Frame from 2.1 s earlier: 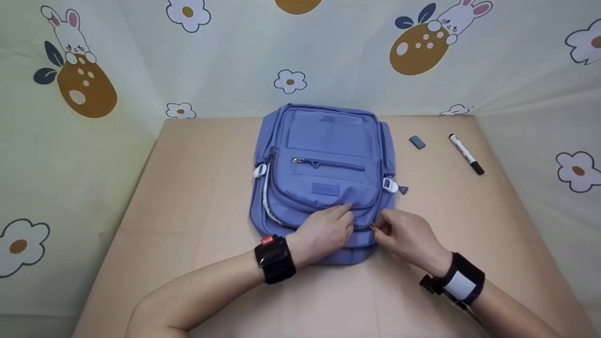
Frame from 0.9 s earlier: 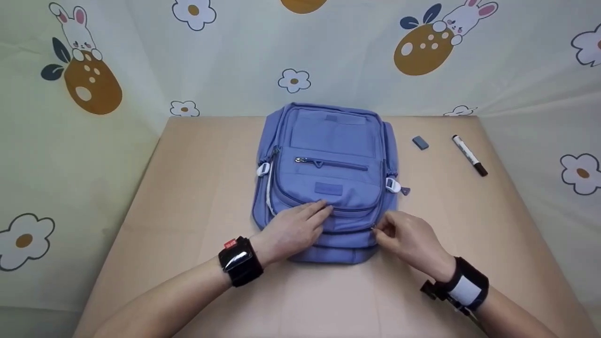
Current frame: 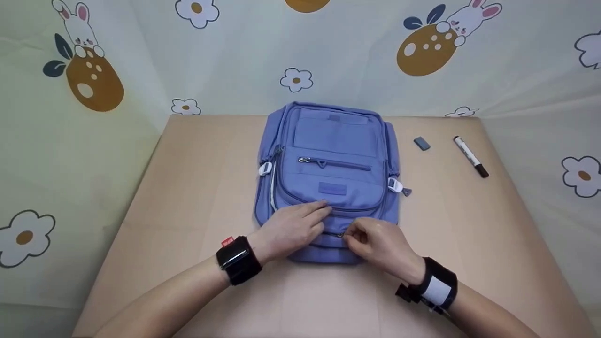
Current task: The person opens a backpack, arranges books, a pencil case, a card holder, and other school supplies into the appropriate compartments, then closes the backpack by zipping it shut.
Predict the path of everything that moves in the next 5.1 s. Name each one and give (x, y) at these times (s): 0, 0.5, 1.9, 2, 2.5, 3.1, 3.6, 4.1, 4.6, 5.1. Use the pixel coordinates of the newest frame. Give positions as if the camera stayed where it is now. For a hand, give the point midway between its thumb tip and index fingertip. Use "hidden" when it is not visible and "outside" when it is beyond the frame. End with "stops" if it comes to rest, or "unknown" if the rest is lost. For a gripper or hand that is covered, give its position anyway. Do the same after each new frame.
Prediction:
left hand: (311, 227) (291, 218) (287, 221) (286, 220) (285, 220) (292, 228) (308, 240) (296, 233) stops
right hand: (343, 242) (346, 241) (318, 239) (327, 234) (374, 225) (364, 225) (364, 224) (366, 222) (367, 220) (332, 229)

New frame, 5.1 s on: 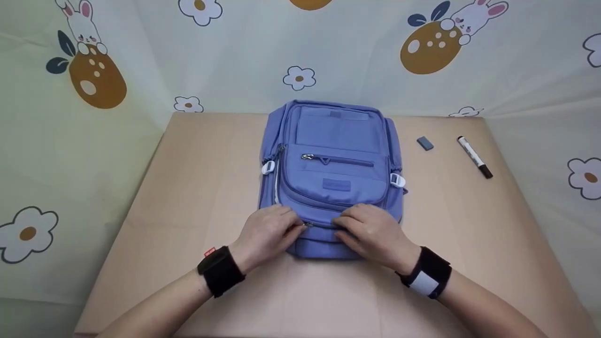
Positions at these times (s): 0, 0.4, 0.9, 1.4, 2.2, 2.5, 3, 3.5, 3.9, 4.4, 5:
left hand: (298, 230) (296, 230) (276, 221) (264, 212) (270, 212) (268, 210) (266, 198) (264, 192) (264, 192) (265, 182) (266, 176)
right hand: (333, 229) (328, 225) (329, 224) (329, 224) (294, 219) (298, 217) (298, 216) (294, 217) (288, 213) stops

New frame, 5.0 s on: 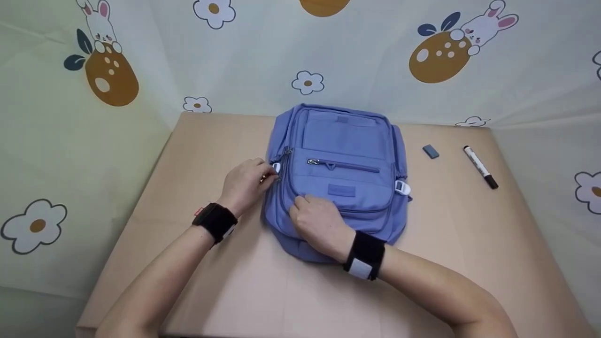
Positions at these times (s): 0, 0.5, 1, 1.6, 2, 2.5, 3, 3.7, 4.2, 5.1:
left hand: (272, 178) (272, 173) (272, 160) (272, 154) (273, 155) (273, 156) (270, 156) (288, 149) (283, 154) (280, 170)
right hand: (295, 216) (295, 216) (296, 216) (296, 217) (296, 217) (295, 218) (335, 201) (329, 168) (305, 157) (302, 165)

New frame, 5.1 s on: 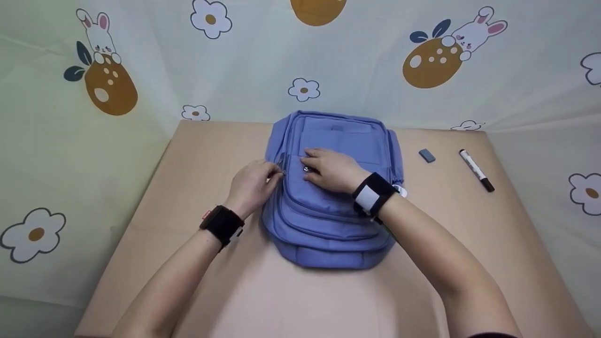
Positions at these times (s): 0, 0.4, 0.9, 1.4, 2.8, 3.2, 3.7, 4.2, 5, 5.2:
left hand: (277, 176) (277, 179) (277, 179) (276, 181) (281, 203) (280, 204) (294, 216) (302, 220) (313, 221) (323, 223)
right hand: (298, 170) (300, 170) (324, 205) (338, 217) (364, 219) (363, 219) (362, 218) (364, 218) stops

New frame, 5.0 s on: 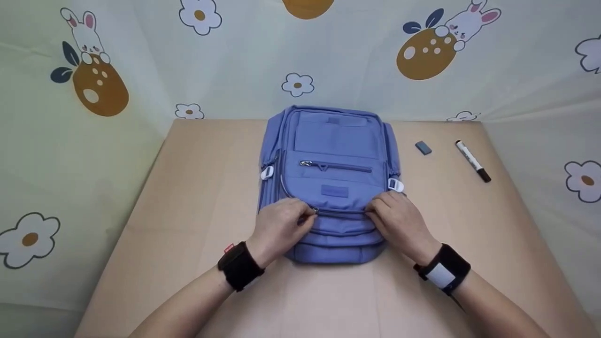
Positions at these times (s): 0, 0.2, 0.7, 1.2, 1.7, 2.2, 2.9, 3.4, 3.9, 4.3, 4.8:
left hand: (310, 217) (320, 219) (344, 223) (320, 212) (304, 209) (303, 209) (304, 209) (334, 210) (348, 213) stops
right hand: (363, 212) (364, 213) (364, 213) (364, 213) (361, 216) (350, 228) (386, 213) (379, 215) (378, 215) (386, 207) (391, 188)

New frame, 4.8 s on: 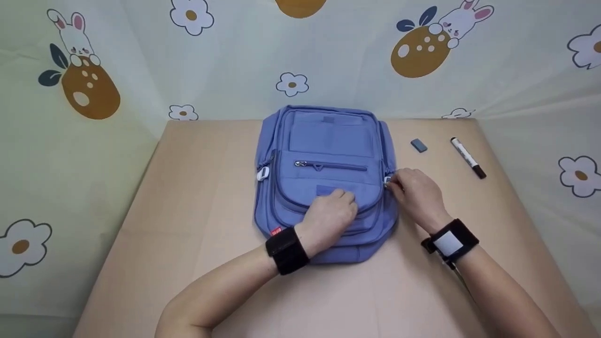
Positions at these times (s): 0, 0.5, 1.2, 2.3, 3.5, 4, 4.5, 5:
left hand: (344, 213) (345, 213) (342, 214) (315, 200) (296, 143) stops
right hand: (387, 187) (386, 170) (386, 167) (372, 199) (388, 143) (424, 145) (420, 151) (419, 151)

